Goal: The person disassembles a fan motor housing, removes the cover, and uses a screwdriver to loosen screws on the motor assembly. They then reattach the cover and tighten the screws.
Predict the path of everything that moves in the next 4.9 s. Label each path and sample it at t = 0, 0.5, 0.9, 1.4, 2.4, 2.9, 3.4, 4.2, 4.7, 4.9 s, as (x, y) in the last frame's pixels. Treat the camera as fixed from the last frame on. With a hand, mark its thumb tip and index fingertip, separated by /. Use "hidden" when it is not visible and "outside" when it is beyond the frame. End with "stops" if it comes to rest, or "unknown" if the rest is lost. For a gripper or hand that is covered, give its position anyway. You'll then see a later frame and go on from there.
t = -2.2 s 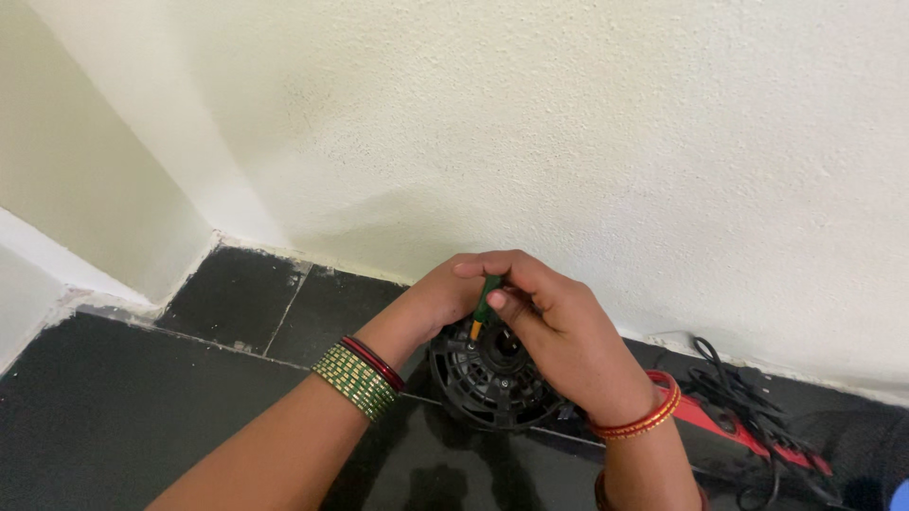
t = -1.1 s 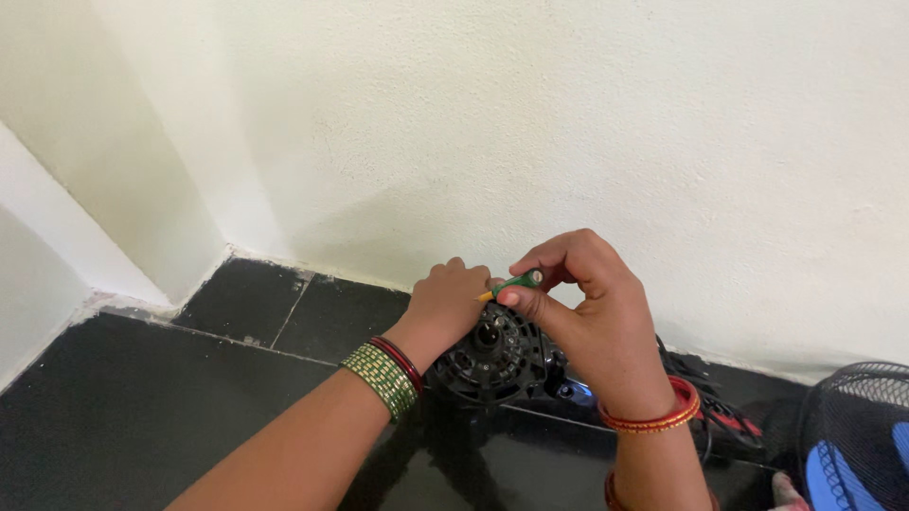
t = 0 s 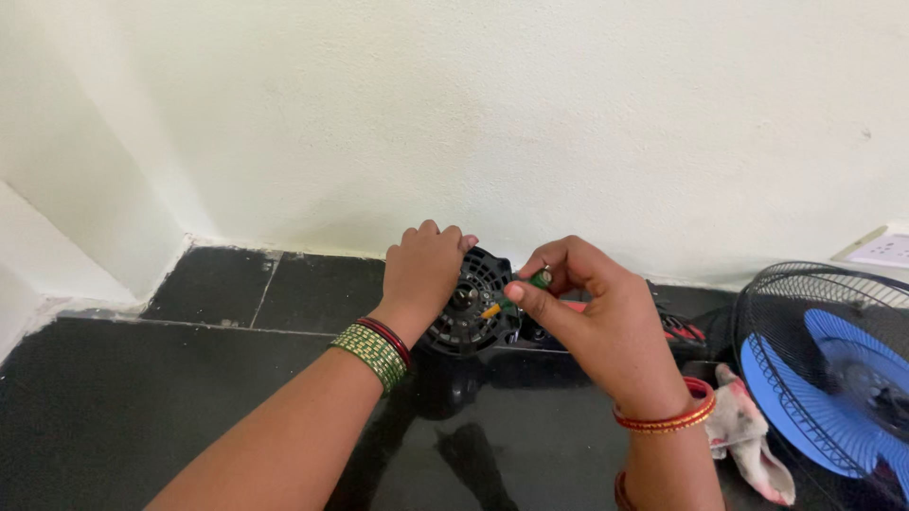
green and yellow screwdriver: (511, 298) (521, 380) (507, 384) (514, 403) (496, 373) stops
right hand: (512, 288)/(529, 281) (536, 365)/(543, 362) (531, 383)/(529, 376) (539, 403)/(531, 394) (536, 302)/(534, 301) (502, 258)/(505, 257) (498, 264)/(504, 260) (504, 254)/(510, 263) stops

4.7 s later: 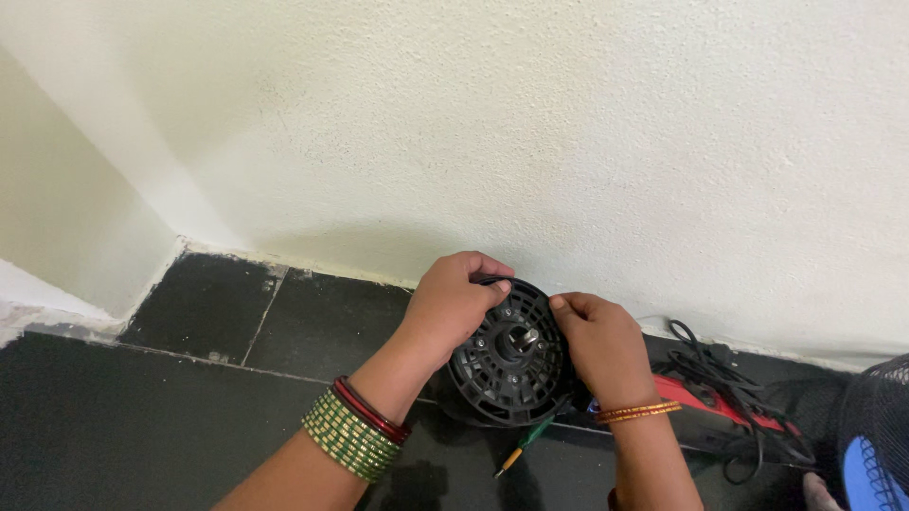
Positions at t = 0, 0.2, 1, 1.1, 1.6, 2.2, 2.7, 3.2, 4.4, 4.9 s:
black fan motor housing with red and black stand: (510, 351) (509, 349) (507, 349) (508, 347) (512, 345) (514, 342) (510, 328) (504, 324) (511, 330) (506, 338)
left hand: (507, 287)/(509, 277) (508, 286)/(511, 279) (507, 282)/(514, 278) (508, 280)/(515, 277) (516, 273)/(525, 271) (514, 272)/(521, 267) (503, 265)/(510, 259) (500, 266)/(505, 260) (501, 261)/(512, 258) (500, 269)/(509, 268)
right hand: (556, 301)/(559, 304) (556, 304)/(558, 308) (559, 263)/(551, 309) (565, 263)/(542, 307) (572, 264)/(550, 293) (576, 260)/(552, 292) (555, 291)/(567, 291) (562, 313)/(561, 318) (562, 299)/(551, 294) (568, 299)/(588, 289)

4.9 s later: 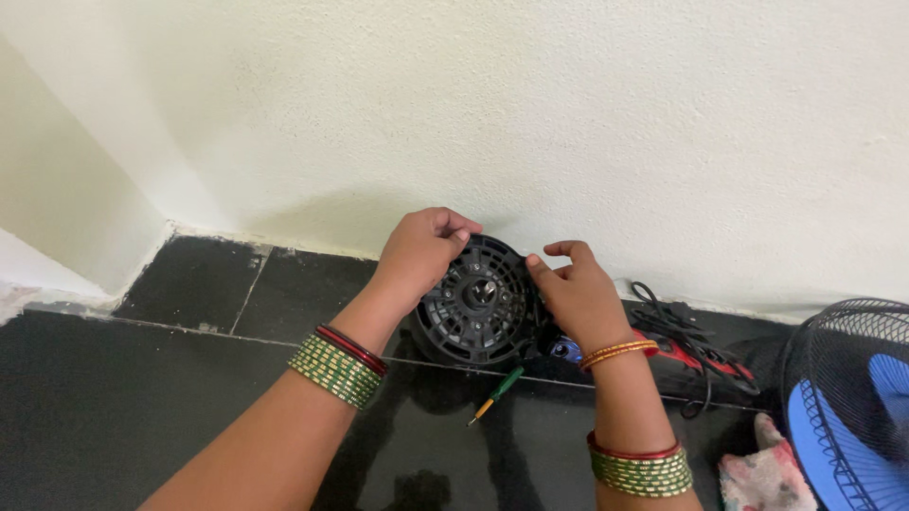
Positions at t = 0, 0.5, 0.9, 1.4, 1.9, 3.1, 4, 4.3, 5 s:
black fan motor housing with red and black stand: (476, 299) (470, 295) (460, 304) (460, 299) (470, 299) (457, 300) (459, 319) (458, 321) (468, 305)
left hand: (467, 234)/(476, 234) (457, 227)/(450, 235) (450, 234)/(443, 245) (547, 336)/(534, 271) (532, 340)/(532, 275) (511, 369)/(548, 296) (528, 242)/(485, 284) (524, 242)/(475, 275) (496, 227)/(441, 249)
right hand: (532, 259)/(553, 253) (519, 247)/(523, 268) (511, 254)/(516, 279) (530, 268)/(526, 270) (545, 287)/(547, 287) (533, 322)/(548, 315) (518, 267)/(514, 273) (515, 262)/(516, 274) (524, 257)/(526, 263)

